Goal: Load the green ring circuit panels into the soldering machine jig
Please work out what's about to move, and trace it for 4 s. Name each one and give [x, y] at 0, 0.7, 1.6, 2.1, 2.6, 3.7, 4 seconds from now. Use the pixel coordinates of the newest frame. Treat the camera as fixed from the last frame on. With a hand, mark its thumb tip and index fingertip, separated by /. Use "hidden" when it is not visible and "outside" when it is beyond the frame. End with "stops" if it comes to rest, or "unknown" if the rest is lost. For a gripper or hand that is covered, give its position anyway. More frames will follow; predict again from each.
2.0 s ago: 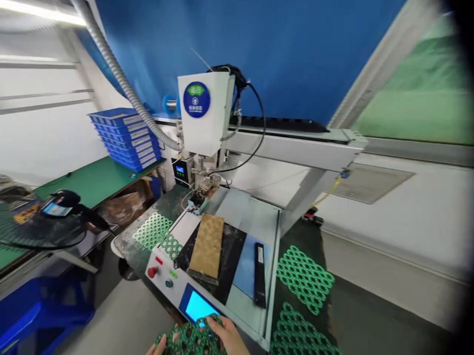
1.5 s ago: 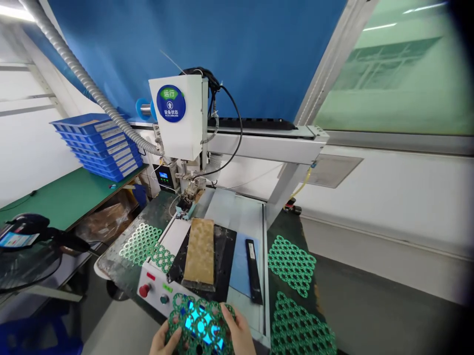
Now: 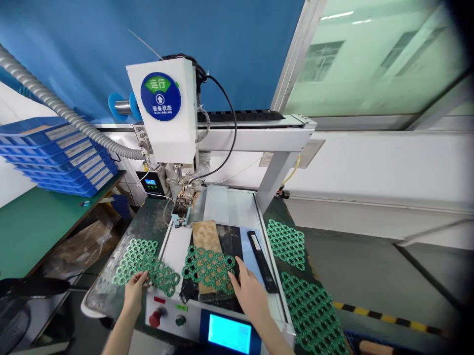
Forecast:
green ring circuit panel: [209, 269] [208, 265] [206, 255] [207, 253] [206, 244] [211, 236] [211, 236]
narrow green ring circuit panel: [168, 276] [166, 281] [186, 276] [191, 269] [186, 264] [199, 245] [198, 246]
right hand: [231, 271]/[234, 258] [220, 285]/[221, 266] [220, 271]/[214, 251] [218, 274]/[217, 244] [216, 263]/[216, 232] [230, 250]/[225, 239] [223, 247]/[224, 241]

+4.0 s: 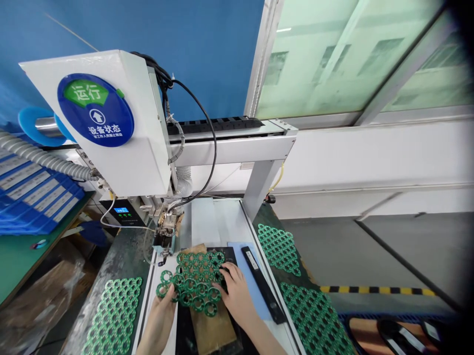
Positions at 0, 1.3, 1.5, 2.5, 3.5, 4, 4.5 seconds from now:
right hand: [217, 280]/[218, 271] [216, 252]/[213, 253] [216, 252]/[214, 253] [216, 251]/[213, 253] [218, 292]/[220, 272] [223, 287]/[220, 273] [224, 284]/[221, 272]

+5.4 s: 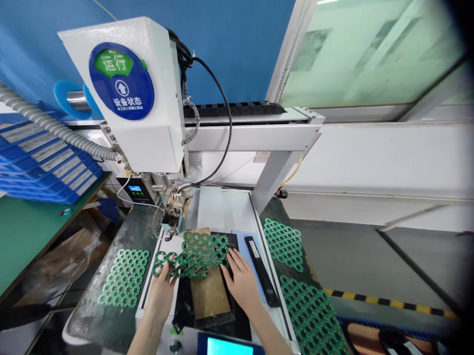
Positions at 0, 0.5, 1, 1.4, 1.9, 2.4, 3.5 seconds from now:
narrow green ring circuit panel: [181, 265] [200, 291] [203, 285] [205, 281] [206, 280] [202, 280] [201, 279]
left hand: [168, 265]/[170, 262] [191, 289]/[180, 278] [192, 285]/[183, 268] [195, 283]/[182, 263] [199, 286]/[185, 260] [225, 295]/[226, 273] [230, 296]/[226, 272]
right hand: [224, 266]/[227, 254] [220, 312]/[225, 283] [223, 301]/[226, 283] [224, 296]/[226, 278] [223, 299]/[225, 280] [230, 303]/[227, 281] [226, 264]/[223, 248]

